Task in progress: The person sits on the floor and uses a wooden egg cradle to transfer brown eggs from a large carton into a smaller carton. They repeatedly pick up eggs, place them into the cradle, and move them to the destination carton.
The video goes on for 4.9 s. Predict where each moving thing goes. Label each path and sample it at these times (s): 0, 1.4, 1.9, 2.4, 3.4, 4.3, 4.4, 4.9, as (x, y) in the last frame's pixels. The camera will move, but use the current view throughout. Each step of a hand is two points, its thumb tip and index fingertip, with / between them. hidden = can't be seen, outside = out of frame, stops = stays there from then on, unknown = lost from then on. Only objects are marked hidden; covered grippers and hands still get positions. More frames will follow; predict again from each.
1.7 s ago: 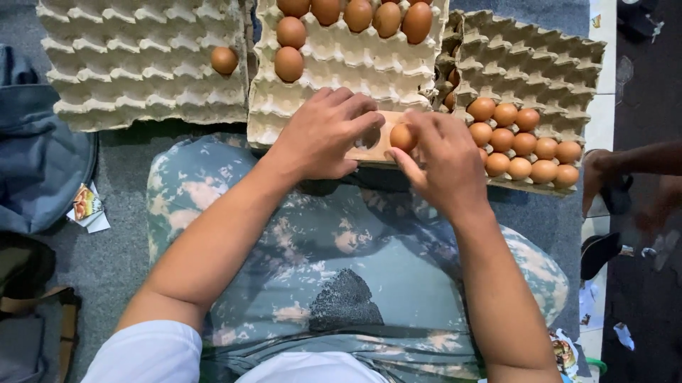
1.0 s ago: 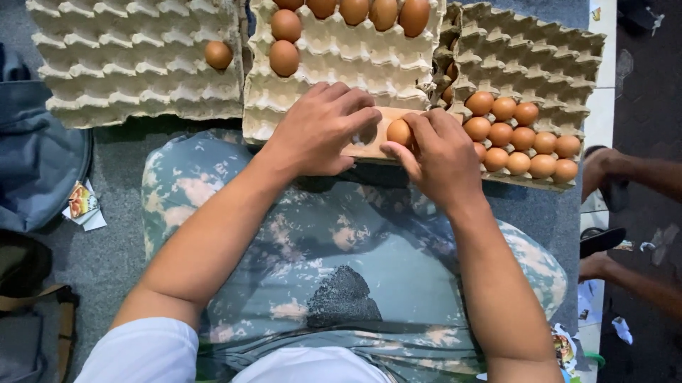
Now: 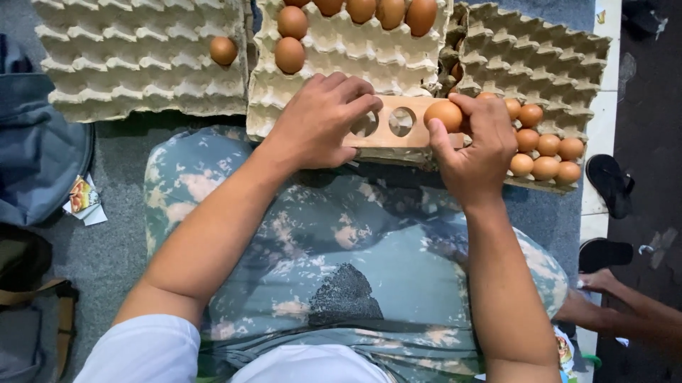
brown egg: (442, 117) (404, 128) (403, 129) (403, 127) (403, 127) (411, 118) stops
left hand: (347, 143)/(373, 107) (347, 150)/(375, 112) (349, 152)/(372, 116) (351, 152)/(370, 116) (350, 153)/(369, 115) (356, 144)/(382, 103) (359, 141)/(384, 99) (356, 140)/(384, 94)
right hand: (430, 119)/(451, 94) (398, 144)/(407, 114) (399, 144)/(403, 116) (403, 144)/(398, 117) (395, 149)/(398, 115) (396, 131)/(406, 101) (396, 126)/(402, 107) (404, 124)/(410, 99)

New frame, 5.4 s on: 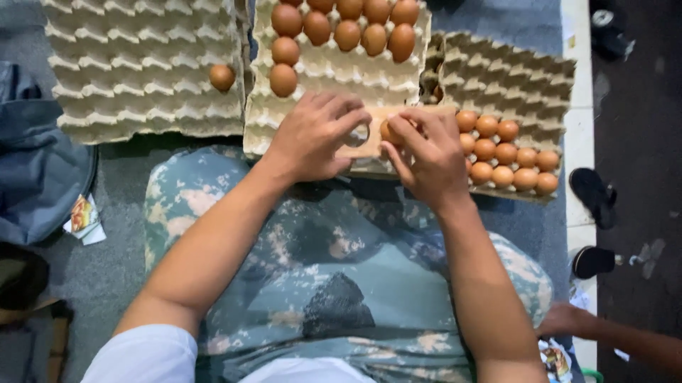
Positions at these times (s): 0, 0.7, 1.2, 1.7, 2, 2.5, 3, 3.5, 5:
wooden egg cradle with round holes: (375, 132) (377, 131) (381, 130) (390, 148) (393, 149) (385, 134) (386, 133) (385, 133) (381, 123)
brown egg: (393, 131) (401, 130) (405, 125) (419, 146) (417, 159) (409, 136) (409, 134) (408, 136) (443, 130)
left hand: (347, 156)/(366, 118) (348, 157)/(372, 117) (354, 156)/(375, 113) (365, 178)/(383, 136) (366, 173)/(388, 133) (358, 159)/(382, 117) (356, 157)/(382, 116) (357, 158)/(382, 117) (350, 148)/(375, 105)
right hand: (381, 140)/(387, 121) (386, 140)/(389, 124) (394, 148)/(395, 114) (403, 168)/(406, 133) (415, 171)/(401, 143) (404, 152)/(392, 129) (394, 152)/(397, 122) (394, 155)/(396, 126) (433, 146)/(437, 116)

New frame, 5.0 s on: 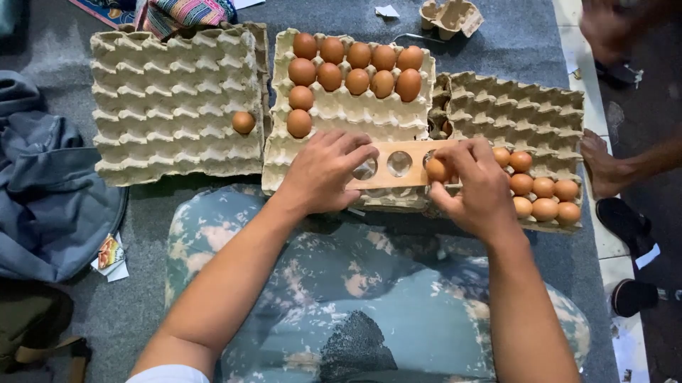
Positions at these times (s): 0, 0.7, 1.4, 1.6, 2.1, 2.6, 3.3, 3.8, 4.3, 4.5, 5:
brown egg: (439, 168) (400, 166) (404, 172) (412, 180) (589, 171) (563, 168) (554, 165) stops
brown egg: (408, 85) (408, 85) (408, 85) (408, 85) (408, 85) (408, 85) (408, 85) (388, 83) (407, 78) (448, 79) (423, 170)
left hand: (356, 189)/(376, 149) (355, 193)/(376, 154) (354, 191)/(374, 155) (353, 191)/(375, 155) (352, 185)/(373, 155) (354, 189)/(373, 155) (349, 197)/(358, 156) (348, 196)/(356, 156) (351, 196)/(362, 154) (351, 188)/(365, 152) (351, 192)/(369, 153)
right hand: (434, 184)/(436, 156) (393, 176)/(394, 154) (402, 186)/(398, 163) (404, 198)/(404, 166) (577, 178)/(604, 168) (565, 166)/(581, 165) (402, 114)/(408, 66) (399, 107)/(402, 73) (409, 98)/(419, 70) (461, 92)/(459, 70) (426, 183)/(436, 154)

